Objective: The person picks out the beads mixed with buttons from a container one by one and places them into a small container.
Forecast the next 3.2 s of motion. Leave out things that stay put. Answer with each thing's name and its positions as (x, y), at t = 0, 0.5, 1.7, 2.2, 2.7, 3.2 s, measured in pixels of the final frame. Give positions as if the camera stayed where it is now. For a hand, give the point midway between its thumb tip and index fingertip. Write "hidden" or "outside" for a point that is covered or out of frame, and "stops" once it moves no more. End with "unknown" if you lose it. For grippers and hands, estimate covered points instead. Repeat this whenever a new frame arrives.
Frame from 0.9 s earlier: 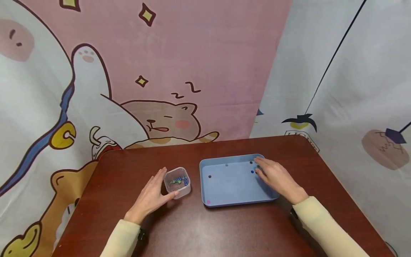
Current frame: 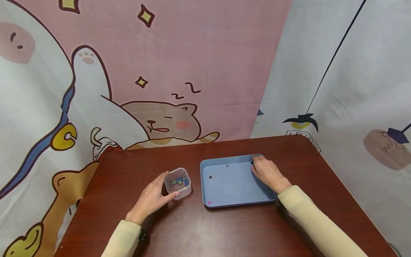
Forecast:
small dark bead: (252, 163) (249, 163) (247, 168) (246, 170) (247, 170) hidden
right hand: (258, 163) (255, 165) (251, 170) stops

